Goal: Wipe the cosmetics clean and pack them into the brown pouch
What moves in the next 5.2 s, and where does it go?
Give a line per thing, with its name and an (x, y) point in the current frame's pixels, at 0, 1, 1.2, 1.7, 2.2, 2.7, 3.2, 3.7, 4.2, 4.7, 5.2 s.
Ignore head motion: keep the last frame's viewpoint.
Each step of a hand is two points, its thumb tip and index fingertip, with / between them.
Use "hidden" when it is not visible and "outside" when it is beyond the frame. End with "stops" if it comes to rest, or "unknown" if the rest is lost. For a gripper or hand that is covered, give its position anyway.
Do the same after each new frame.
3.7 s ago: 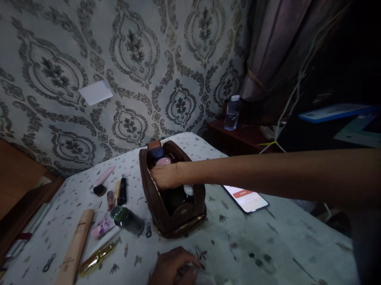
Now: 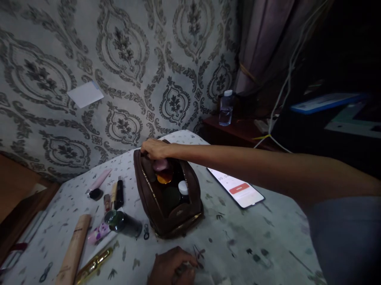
white wipe: (204, 278) outside outside (100, 210) (102, 240) outside outside outside outside outside outside
pink lip gloss tube: (107, 203) (107, 203) (107, 203) hidden hidden hidden hidden (118, 266) (114, 267) (117, 267) (116, 273)
left hand: (191, 269)/(198, 267) outside outside (88, 203)/(93, 196) (107, 203)/(106, 199) (100, 269)/(104, 256) (98, 270)/(104, 265) (105, 277)/(111, 254) outside/(113, 262) outside/(113, 270) outside/(117, 267)
right hand: (152, 156)/(145, 157) (98, 242)/(132, 248) outside outside outside outside outside outside outside outside outside

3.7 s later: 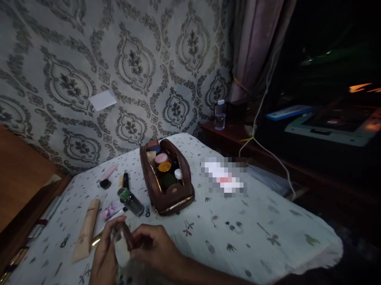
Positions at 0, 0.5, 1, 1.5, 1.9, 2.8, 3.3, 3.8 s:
white wipe: (122, 251) (139, 267) (130, 259) (130, 278) (126, 266) (120, 272) (113, 278) (127, 265)
pink lip gloss tube: (126, 234) (122, 235) (125, 235) (123, 239) (123, 239) (143, 253) (144, 254) (144, 224)
left hand: (121, 226)/(123, 218) (131, 236)/(124, 224) (117, 229)/(125, 227) (130, 244)/(127, 227) (120, 246)/(123, 233) (116, 230)/(128, 237) (116, 228)/(126, 233) (130, 225)/(138, 225)
right hand: (126, 259)/(127, 248) (135, 262)/(134, 258) (124, 282)/(131, 258) (127, 266)/(122, 251) (126, 249)/(129, 239) (142, 273)/(140, 261) (145, 277)/(140, 260) (141, 251)/(147, 249)

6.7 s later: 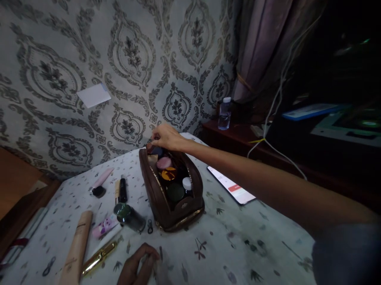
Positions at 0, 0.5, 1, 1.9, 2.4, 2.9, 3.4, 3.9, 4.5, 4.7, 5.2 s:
white wipe: hidden hidden hidden (167, 259) (181, 245) (176, 245) outside outside (158, 277) (162, 269) (170, 255)
pink lip gloss tube: (151, 143) (155, 145) (159, 146) (194, 185) (186, 189) (184, 192) (203, 232) (171, 262) (165, 145) (156, 145) (152, 143)
right hand: (154, 143)/(153, 141) (159, 143)/(157, 141) (163, 143)/(162, 142) (194, 184)/(191, 185) (186, 188)/(186, 186) (188, 193)/(187, 189) (217, 229)/(217, 222) (178, 269)/(182, 261) (171, 142)/(170, 139) (158, 138)/(155, 132) (153, 139)/(151, 136)

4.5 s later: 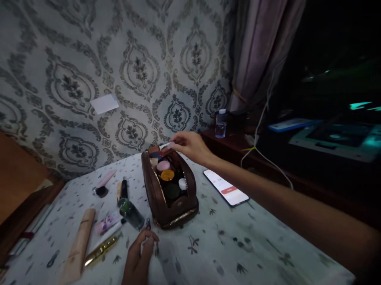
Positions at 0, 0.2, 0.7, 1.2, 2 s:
white wipe: (155, 261) (159, 257) (166, 249) (168, 246) (170, 246)
pink lip gloss tube: (166, 149) (158, 149) (154, 147) (154, 147) (162, 145)
right hand: (170, 146)/(169, 144) (159, 143)/(157, 137) (155, 143)/(153, 141) (154, 144)/(152, 142) (163, 141)/(159, 139)

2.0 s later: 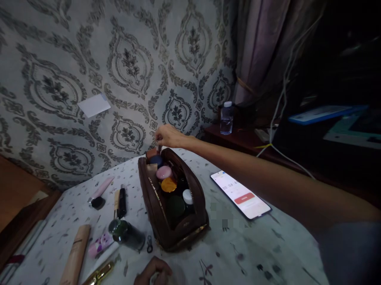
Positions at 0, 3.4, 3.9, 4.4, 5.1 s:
white wipe: (176, 277) hidden hidden hidden outside
right hand: (160, 143)/(156, 141) outside outside outside outside

